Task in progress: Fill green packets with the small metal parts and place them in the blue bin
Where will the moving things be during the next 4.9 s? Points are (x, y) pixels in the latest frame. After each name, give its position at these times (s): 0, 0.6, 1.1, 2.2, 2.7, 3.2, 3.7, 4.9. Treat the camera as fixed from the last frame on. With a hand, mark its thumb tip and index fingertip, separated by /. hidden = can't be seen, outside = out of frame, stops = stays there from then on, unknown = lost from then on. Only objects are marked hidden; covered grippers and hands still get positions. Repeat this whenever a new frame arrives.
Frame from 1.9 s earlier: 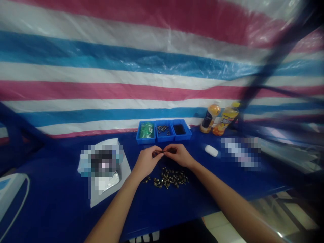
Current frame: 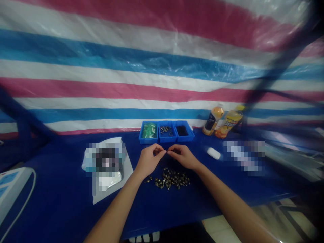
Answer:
small metal part: (166, 151) (165, 150) (165, 150) (165, 152) (166, 157) (166, 158) (168, 152) (166, 160)
left hand: (165, 151)/(164, 152) (165, 150)/(165, 150) (164, 151)/(165, 151) (165, 153)/(166, 152) (165, 159)/(166, 158) (166, 159)/(165, 160) (168, 154)/(168, 153) (165, 161)/(167, 161)
right hand: (169, 153)/(168, 153) (182, 138)/(182, 138) (175, 160)/(173, 160) (181, 141)/(182, 143) (169, 160)/(168, 161) (170, 160)/(168, 159) (171, 151)/(169, 153) (172, 162)/(168, 160)

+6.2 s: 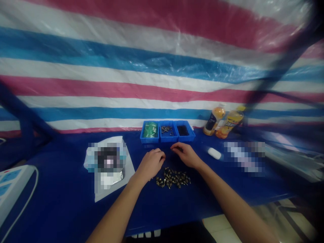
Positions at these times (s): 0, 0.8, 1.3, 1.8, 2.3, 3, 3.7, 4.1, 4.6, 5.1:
left hand: (164, 159)/(165, 160) (164, 155)/(167, 156) (167, 154)/(169, 152) (167, 152)/(169, 151) (167, 155)/(169, 153) (165, 160)/(166, 161) stops
right hand: (174, 150)/(171, 149) (173, 151)/(172, 150) (170, 154)/(168, 154) (185, 140)/(185, 141) (178, 152)/(178, 153) (194, 136)/(195, 138) (179, 147)/(175, 146) (181, 143)/(186, 149) (175, 165)/(173, 161) (176, 159)/(172, 158)

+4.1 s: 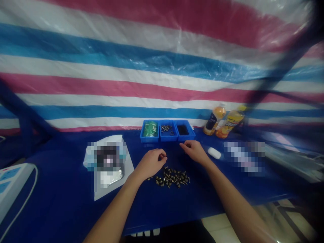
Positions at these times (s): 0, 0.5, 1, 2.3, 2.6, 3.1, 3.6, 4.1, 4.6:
small metal part: (166, 157) (166, 157) (166, 157) (166, 157) (166, 157) (165, 157) (164, 164) (165, 160) (165, 157)
left hand: (166, 158)/(166, 159) (165, 158)/(167, 157) (165, 158)/(167, 158) (166, 158)/(166, 158) (166, 158)/(167, 158) (164, 157)/(165, 158) (159, 168)/(165, 165) (161, 162)/(166, 162) (160, 157)/(166, 157)
right hand: (181, 143)/(186, 148) (175, 164)/(173, 160) (176, 158)/(172, 158) (184, 140)/(186, 144) (183, 143)/(184, 144) (172, 166)/(167, 165) (168, 168)/(166, 165) (170, 162)/(168, 162) (171, 159)/(167, 159)

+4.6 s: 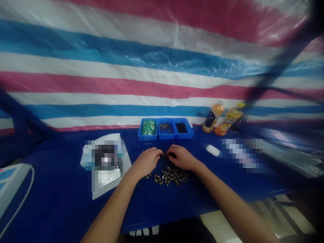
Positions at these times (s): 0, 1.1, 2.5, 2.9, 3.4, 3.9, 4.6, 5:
small metal part: (164, 155) (164, 156) (164, 156) (163, 156) (168, 152) (168, 152) (169, 151) (166, 148)
left hand: (159, 155)/(165, 155) (161, 146)/(162, 140) (154, 162)/(154, 164) (162, 158)/(162, 159) (166, 154)/(167, 154) (166, 153)/(167, 153) (168, 152)/(168, 152) (164, 149)/(167, 148)
right hand: (170, 157)/(166, 157) (182, 137)/(182, 138) (177, 152)/(173, 153) (177, 154)/(174, 155) (176, 154)/(173, 155) (176, 153)/(172, 154) (172, 153)/(169, 153) (184, 137)/(184, 135)

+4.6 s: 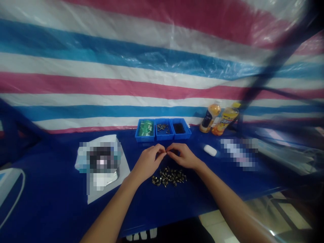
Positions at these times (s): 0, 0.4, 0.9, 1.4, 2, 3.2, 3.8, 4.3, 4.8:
small metal part: (166, 152) (163, 149) (163, 156) hidden hidden hidden (165, 151) (161, 146) (160, 146)
left hand: (165, 153)/(165, 153) (162, 150)/(164, 149) (160, 157)/(165, 156) (158, 157)/(160, 157) (154, 151)/(157, 152) (159, 155)/(162, 156) (164, 153)/(165, 152) (160, 148)/(162, 147) (159, 148)/(161, 148)
right hand: (169, 154)/(167, 154) (181, 137)/(182, 135) (171, 154)/(168, 152) (169, 163)/(162, 165) (167, 161)/(166, 163) (174, 146)/(175, 147) (168, 152)/(166, 152) (175, 141)/(175, 136) (168, 175)/(165, 170)

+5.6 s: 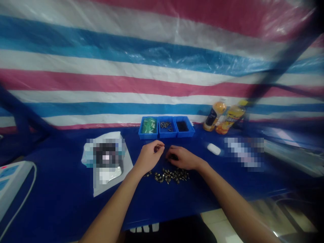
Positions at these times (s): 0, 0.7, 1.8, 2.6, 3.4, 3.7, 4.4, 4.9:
small metal part: (164, 146) (165, 147) (168, 148) (165, 147) (168, 151) (165, 151) (166, 155) (168, 148)
left hand: (163, 147)/(165, 147) (164, 148)/(166, 147) (168, 148)/(168, 154) (165, 147)/(166, 148) (167, 151)/(169, 153) (164, 152)/(167, 151) (165, 157)/(166, 158) (167, 148)/(168, 151)
right hand: (172, 161)/(167, 160) (170, 153)/(168, 153) (171, 150)/(168, 150) (175, 162)/(172, 157) (170, 154)/(168, 153) (172, 151)/(169, 150) (169, 156)/(168, 156) (170, 147)/(170, 149)

